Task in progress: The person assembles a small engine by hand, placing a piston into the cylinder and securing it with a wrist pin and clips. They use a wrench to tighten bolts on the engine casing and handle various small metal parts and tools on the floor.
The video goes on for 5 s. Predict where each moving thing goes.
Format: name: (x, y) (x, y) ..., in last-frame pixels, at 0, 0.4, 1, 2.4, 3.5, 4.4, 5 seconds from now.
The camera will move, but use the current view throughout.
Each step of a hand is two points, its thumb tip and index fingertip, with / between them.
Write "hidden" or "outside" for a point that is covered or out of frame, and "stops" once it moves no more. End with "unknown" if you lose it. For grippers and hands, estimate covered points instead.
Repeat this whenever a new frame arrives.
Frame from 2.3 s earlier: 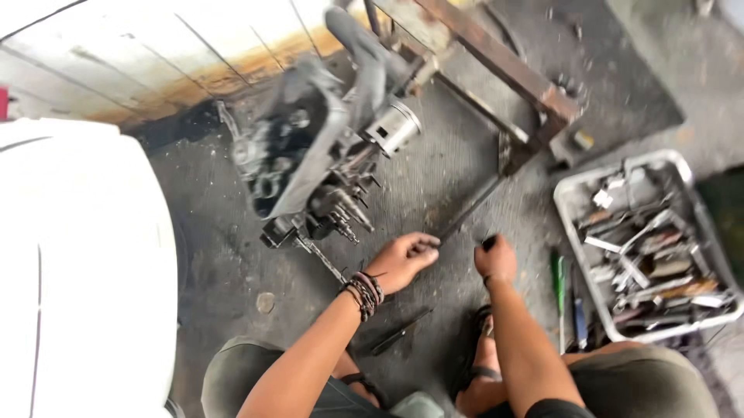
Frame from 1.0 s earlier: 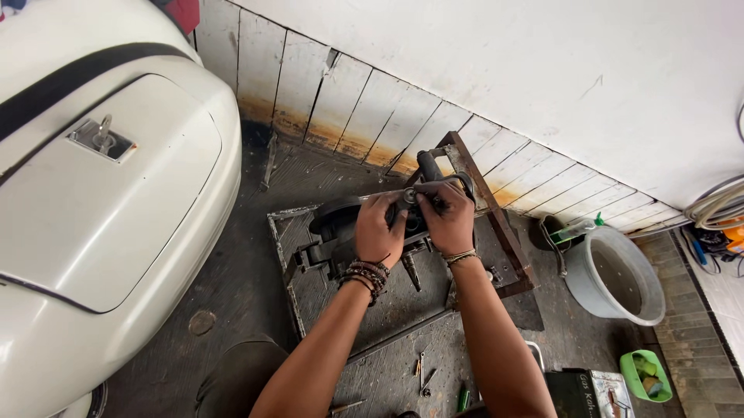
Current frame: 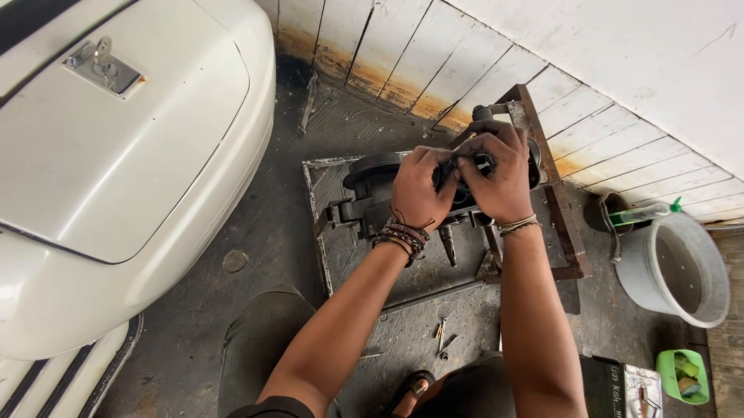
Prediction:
right hand: (461, 164)/(463, 157) (459, 160)/(471, 159) (465, 166)/(474, 165) (472, 163)/(470, 159) (471, 162)/(472, 159) (466, 166)/(468, 162) (556, 207)/(558, 202)

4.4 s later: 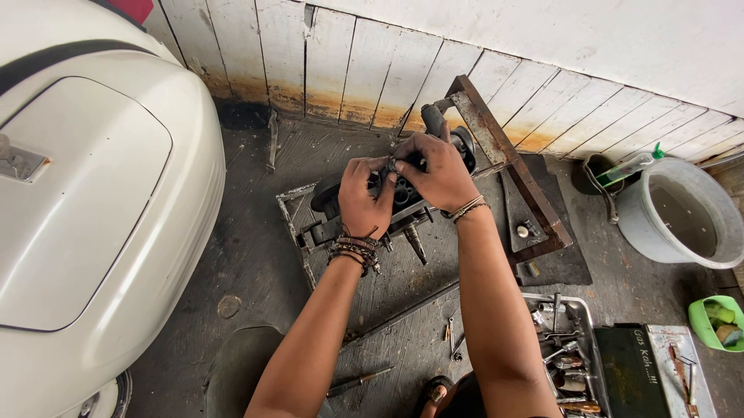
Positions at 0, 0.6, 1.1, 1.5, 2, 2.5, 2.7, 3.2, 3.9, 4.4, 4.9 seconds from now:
small brass carburetor jet: (446, 332) (446, 332) (446, 332) (446, 332) (449, 333) (451, 334) (451, 334) (452, 307) (438, 248) (419, 170) (408, 170)
left hand: (387, 172)/(387, 167) (387, 179)/(381, 166) (495, 280)/(492, 272) (474, 330)/(467, 323) (444, 326)/(437, 321) (432, 325)/(424, 319) (430, 325)/(422, 319) (435, 325)/(435, 314) (474, 262)/(474, 257) (394, 185)/(394, 182) (389, 189)/(388, 186)
right hand: (399, 165)/(400, 161) (483, 184)/(486, 178) (497, 289)/(505, 290) (493, 327)/(502, 325) (469, 337)/(471, 336) (467, 345)/(462, 347) (466, 345)/(462, 347) (457, 324)/(461, 323) (488, 259)/(489, 258) (423, 179)/(425, 175) (412, 175)/(410, 169)

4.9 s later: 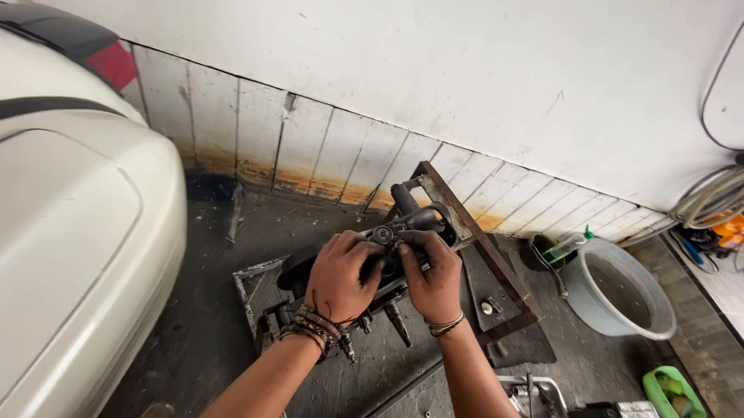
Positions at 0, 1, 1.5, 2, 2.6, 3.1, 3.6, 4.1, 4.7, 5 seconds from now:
small brass carburetor jet: (394, 244) (386, 251) stops
right hand: (405, 248)/(403, 242) (393, 257)/(390, 251) (395, 259)/(387, 253) (392, 257)/(393, 252) (381, 259)/(394, 257) stops

